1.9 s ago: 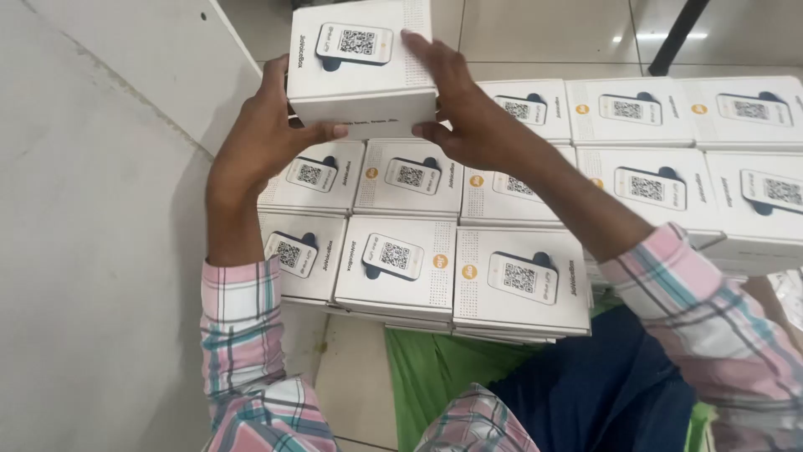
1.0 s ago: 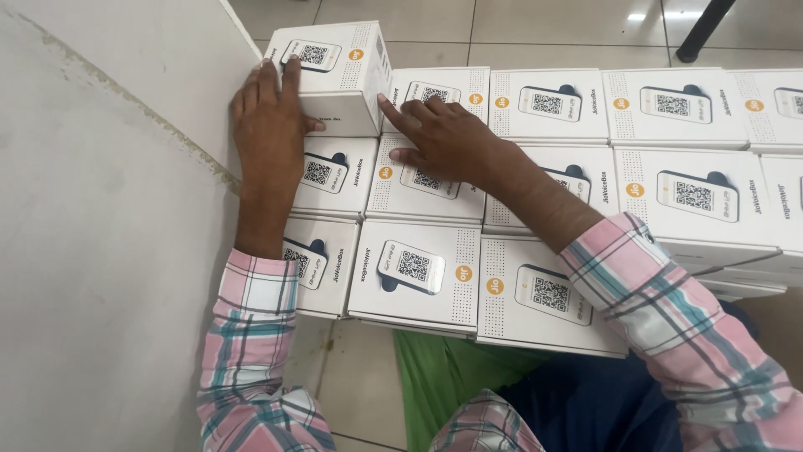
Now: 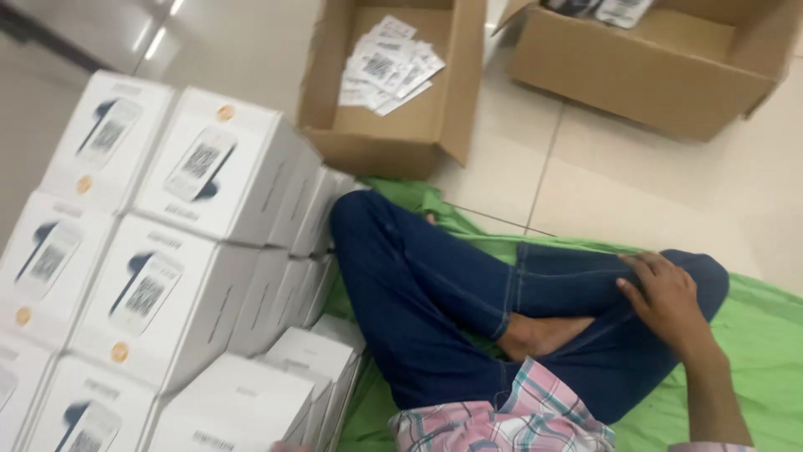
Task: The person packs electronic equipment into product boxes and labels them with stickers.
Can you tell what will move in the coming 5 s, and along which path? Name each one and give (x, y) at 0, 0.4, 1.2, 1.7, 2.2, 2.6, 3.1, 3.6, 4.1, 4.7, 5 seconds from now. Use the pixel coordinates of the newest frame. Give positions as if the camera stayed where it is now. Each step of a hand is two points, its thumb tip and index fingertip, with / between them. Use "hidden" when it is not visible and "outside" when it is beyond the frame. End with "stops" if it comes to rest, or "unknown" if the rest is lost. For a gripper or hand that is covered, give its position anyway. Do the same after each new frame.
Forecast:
white JioVoiceBox product box: hidden outside outside outside (788, 197) (623, 190) (621, 182) (607, 184) (591, 179) (606, 174) (592, 187)
left hand: (346, 430)/(337, 425) (585, 319)/(605, 303) outside outside (763, 163)/(735, 168) (599, 159)/(581, 163) (574, 204)/(561, 192) (564, 203)/(549, 198) (561, 208)/(556, 207) (563, 203)/(566, 192) (563, 217)/(570, 206)
right hand: (617, 286)/(617, 258) (684, 311)/(733, 291) (648, 325)/(695, 315) (648, 323)/(718, 334) (680, 316)/(724, 297) (677, 314)/(725, 296) (643, 210)/(684, 203) (628, 211)/(623, 218) (626, 221)/(591, 233) (552, 259)/(556, 232) (551, 248)/(552, 251)

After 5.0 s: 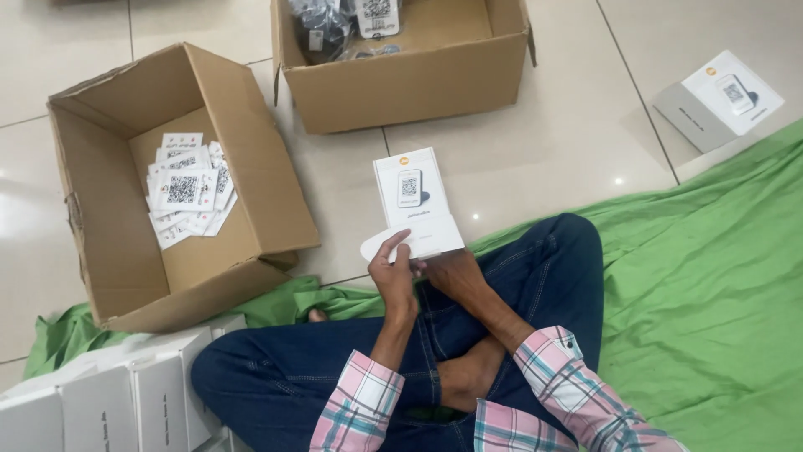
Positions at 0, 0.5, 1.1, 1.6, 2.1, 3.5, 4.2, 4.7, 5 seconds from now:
white JioVoiceBox product box: (415, 205) (426, 226) (414, 227) (410, 215) (407, 216) (399, 208) (391, 213) stops
left hand: (406, 245)/(409, 230) (420, 272)/(425, 254) (385, 208)/(393, 204) (371, 110)/(357, 114) (380, 159)/(360, 116) (398, 270)/(388, 241) (346, 209)/(345, 216) (348, 218)/(346, 225) (348, 218)/(346, 224)
right hand: (424, 266)/(428, 267) (431, 265)/(433, 249) (410, 268)/(421, 224) (407, 272)/(416, 227) (406, 273)/(414, 226) (398, 268)/(397, 236) (391, 7)/outside outside outside

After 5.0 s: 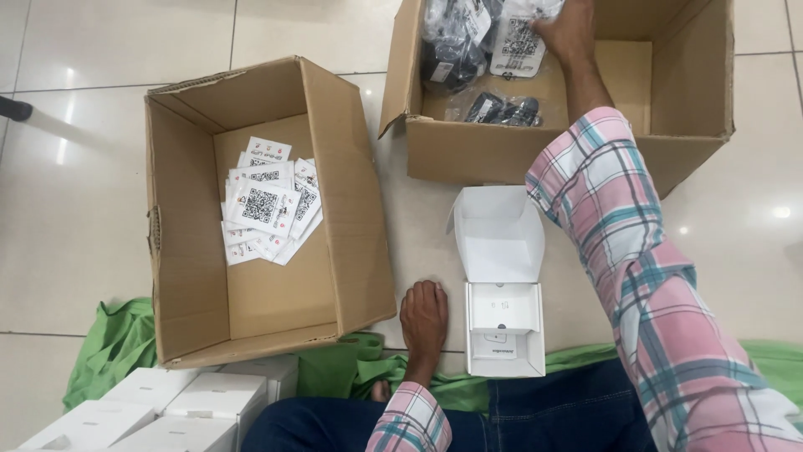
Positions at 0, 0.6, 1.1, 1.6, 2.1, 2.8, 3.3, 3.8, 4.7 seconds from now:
QR speaker device in plastic bag: (521, 41) (568, 22) (627, 407) outside outside (512, 332) (505, 334) (492, 322) (485, 318)
left hand: (438, 287)/(435, 293) (434, 285)/(430, 290) (419, 304)/(426, 301) outside outside (504, 321)/(473, 294) (490, 310)/(467, 290) (470, 300)/(462, 282) (484, 348)/(467, 278)
right hand: (530, 21)/(552, 3) outside (700, 350)/(697, 353) outside/(581, 447) outside/(561, 442) (544, 328)/(532, 307) (520, 338)/(537, 307) (501, 352)/(507, 314) (502, 346)/(507, 311)

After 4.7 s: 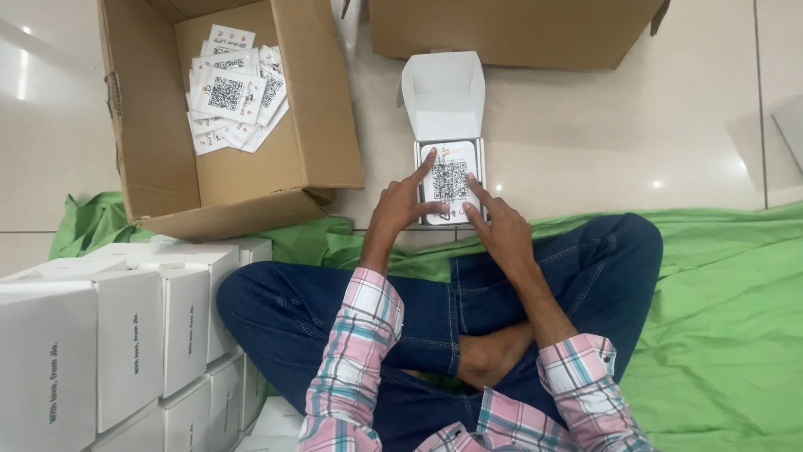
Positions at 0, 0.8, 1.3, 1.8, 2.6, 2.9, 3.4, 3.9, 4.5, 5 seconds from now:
white JioVoiceBox product box: (448, 163) (448, 163) (448, 163) (448, 163) (448, 163) (448, 163) (448, 163) (448, 163) (448, 163) (441, 198)
QR speaker device in plastic bag: (449, 182) (418, 164) (418, 164) (418, 164) (418, 164) (418, 164) hidden hidden hidden hidden
QR code sticker card: (226, 93) (226, 93) (226, 93) (230, 92) (332, 133) (482, 171) (451, 206) (445, 206) (438, 200) (461, 219)
left hand: (450, 214)/(434, 151) (335, 163)/(264, 121) (333, 172)/(306, 138) (352, 175)/(337, 171) (324, 174)/(304, 164) (362, 163)/(343, 139) (428, 202)/(416, 167) (426, 200)/(421, 173) (427, 201)/(423, 173) (390, 162)/(399, 153)
right hand: (465, 207)/(471, 177) (461, 201)/(471, 177) (247, 109)/(244, 68) (270, 115)/(244, 55) (396, 157)/(404, 115) (503, 192)/(525, 158) (469, 207)/(472, 174) (467, 206)/(464, 183) (471, 205)/(468, 173) (470, 176)/(478, 151)

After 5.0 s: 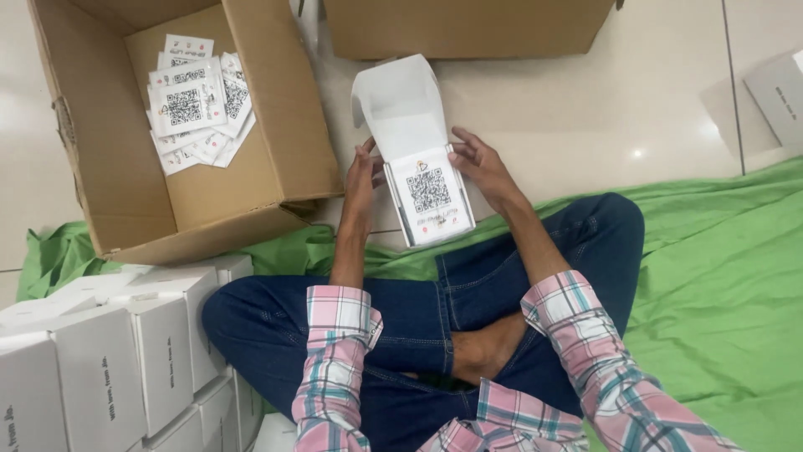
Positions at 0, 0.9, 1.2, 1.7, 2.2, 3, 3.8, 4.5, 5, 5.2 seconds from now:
white JioVoiceBox product box: (422, 178) (430, 170) (431, 182) (428, 180) (421, 165) (426, 157) (422, 157) (423, 152) (423, 146) (424, 143)
left hand: (364, 145)/(374, 135) (377, 160)/(377, 131) (405, 210)/(389, 133) (405, 215)/(397, 141) (405, 203)/(397, 147) (412, 200)/(406, 172) (408, 188)/(394, 153) (413, 194)/(389, 164) (402, 199)/(399, 154) (399, 189)/(398, 156)
right hand: (449, 153)/(455, 126) (467, 155)/(462, 121) (464, 190)/(459, 121) (465, 200)/(451, 134) (457, 192)/(448, 139) (461, 196)/(454, 162) (452, 186)/(460, 146) (451, 195)/(461, 145) (449, 196)/(449, 157) (450, 190)/(452, 161)

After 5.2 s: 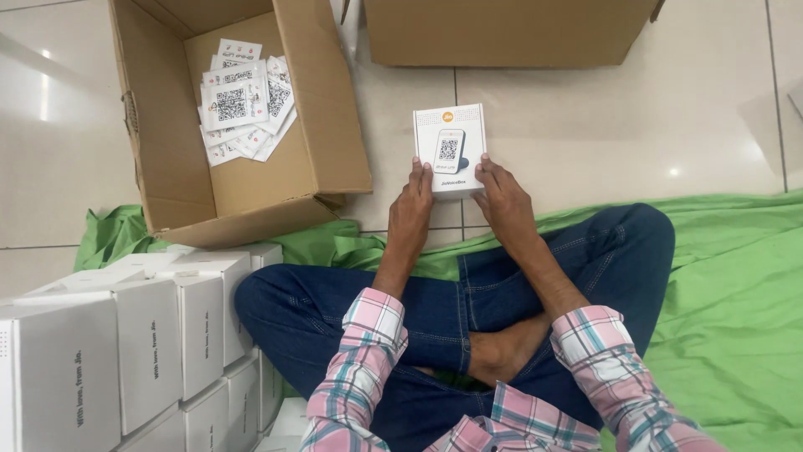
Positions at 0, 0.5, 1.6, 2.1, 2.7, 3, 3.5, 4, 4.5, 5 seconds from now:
white JioVoiceBox product box: (450, 151) (452, 151) (424, 185) (372, 311) outside outside outside outside outside outside
left hand: (424, 195)/(425, 163) (413, 198)/(420, 161) (407, 242)/(365, 209) outside/(274, 392) outside outside outside outside outside outside
right hand: (474, 198)/(478, 170) (463, 203)/(467, 187) (477, 197)/(468, 151) (450, 309)/(438, 220) outside outside outside outside outside outside

